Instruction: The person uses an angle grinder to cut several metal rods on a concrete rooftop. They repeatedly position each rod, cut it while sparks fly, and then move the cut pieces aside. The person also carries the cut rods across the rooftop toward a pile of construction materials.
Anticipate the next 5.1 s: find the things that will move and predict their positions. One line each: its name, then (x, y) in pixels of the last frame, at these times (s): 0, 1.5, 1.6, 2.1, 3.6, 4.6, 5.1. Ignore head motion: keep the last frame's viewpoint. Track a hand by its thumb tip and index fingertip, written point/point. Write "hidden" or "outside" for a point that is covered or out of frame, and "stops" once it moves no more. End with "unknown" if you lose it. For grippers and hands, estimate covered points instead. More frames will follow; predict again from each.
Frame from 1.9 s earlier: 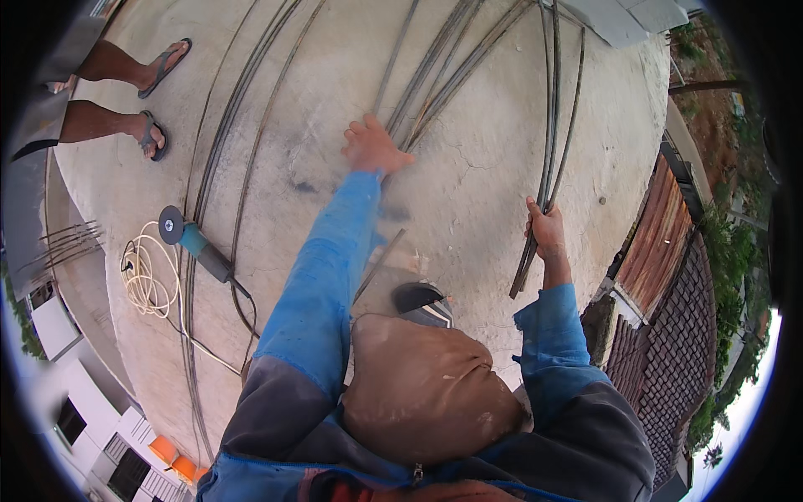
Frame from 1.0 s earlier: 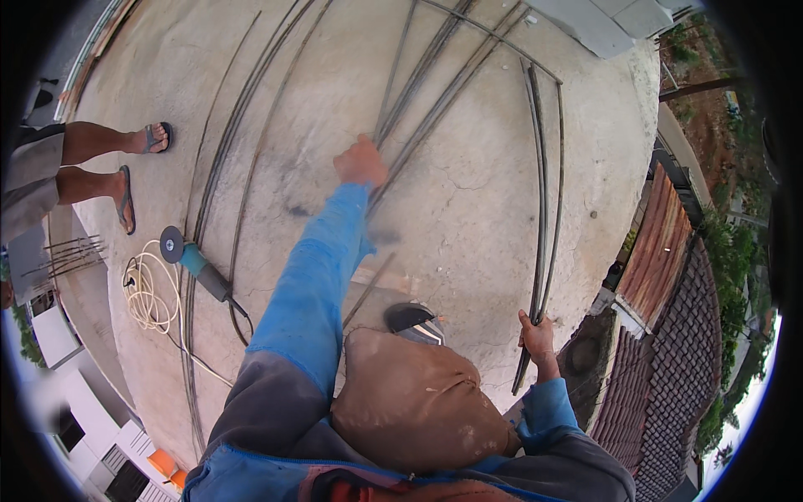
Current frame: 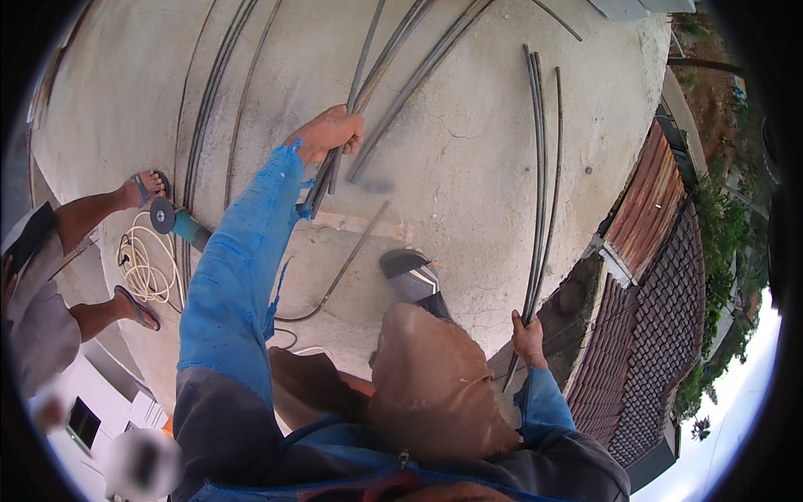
bundle of cut steel rods: (541, 213) (662, 184) (670, 179) hidden hidden hidden hidden
bundle of cut steel rods: (366, 88) (342, 59) (333, 52) (128, 69) hidden hidden (28, 172)
left hand: (358, 128)/(353, 134) (299, 265)/(265, 295) (296, 266)/(263, 300) (241, 381)/(237, 381) unknown
right hand: (514, 312)/(519, 323) (710, 314)/(713, 330) (718, 303)/(722, 318) (714, 56)/(722, 81) unknown

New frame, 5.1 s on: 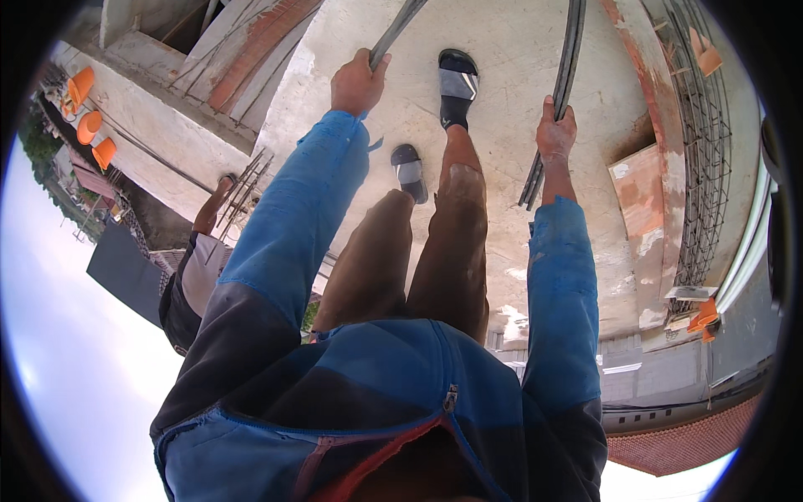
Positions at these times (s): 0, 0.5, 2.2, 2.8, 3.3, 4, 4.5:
bundle of cut steel rods: (565, 82) (365, 415) (365, 415) (365, 415) (365, 415) hidden hidden
bundle of cut steel rods: (393, 33) (418, 51) (351, 153) (351, 153) (351, 153) hidden hidden
left hand: (392, 55)/(371, 65) (417, 72)/(407, 57) (209, 484)/(188, 474) unknown
right hand: (546, 98)/(549, 114) (527, 97)/(543, 98) (475, 233)/(489, 205) (476, 216)/(492, 191) (324, 154)/(336, 121) (327, 219)/(329, 207) (307, 278)/(304, 269)

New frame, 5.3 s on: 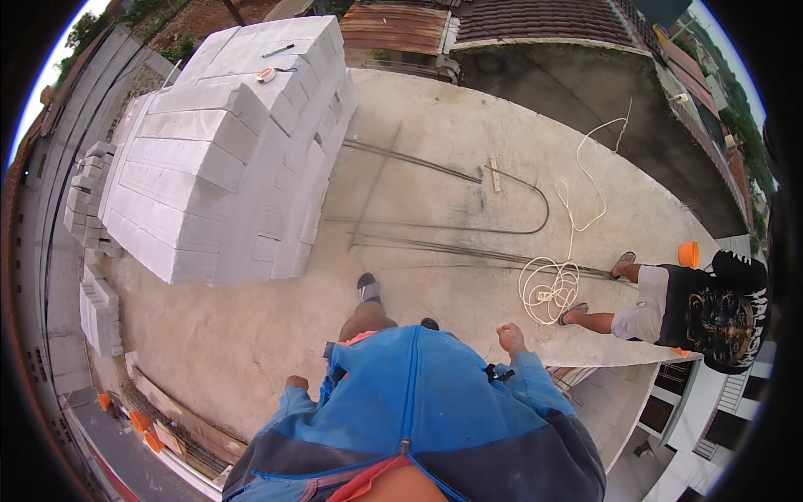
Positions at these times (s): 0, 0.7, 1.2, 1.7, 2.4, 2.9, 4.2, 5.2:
small bunch of thin steel rods: (412, 159) (412, 159) (412, 159) (412, 159) (416, 168) (412, 166) (405, 250) (381, 393)
single steel rod: (375, 186) (375, 186) (375, 186) (375, 186) (369, 178) (330, 168) (433, 76) (511, 280)
left hand: (304, 383)/(303, 383) (328, 168)/(328, 171) (348, 159)/(347, 163) (371, 177)/(364, 180) (374, 174)/(369, 180) (343, 164)/(344, 176) (427, 102)/(411, 103) (497, 272)/(488, 257)
right hand: (492, 329)/(498, 327) (461, 241)/(467, 242) (452, 225)/(455, 230) (443, 187)/(445, 182) (434, 186)/(434, 183) (430, 186)/(435, 187) (350, 228)/(343, 237) (345, 354)/(335, 351)

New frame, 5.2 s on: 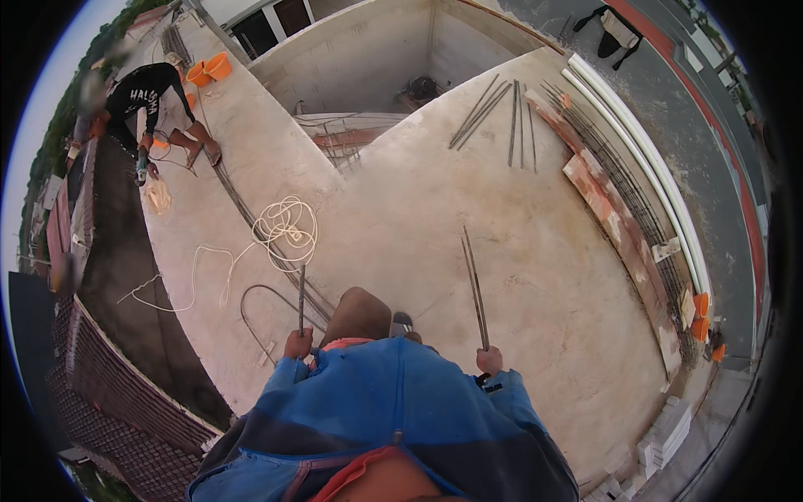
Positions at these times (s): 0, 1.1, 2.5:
small bunch of thin steel rods: (476, 291) (502, 139) (566, 77)
single steel rod: (301, 311) (372, 105) (552, 74)
left hand: (308, 327)/(308, 343) (388, 121)/(385, 134) (533, 116)/(533, 114)
right hand: (475, 349)/(481, 354) (502, 173)/(506, 183) (543, 90)/(546, 94)

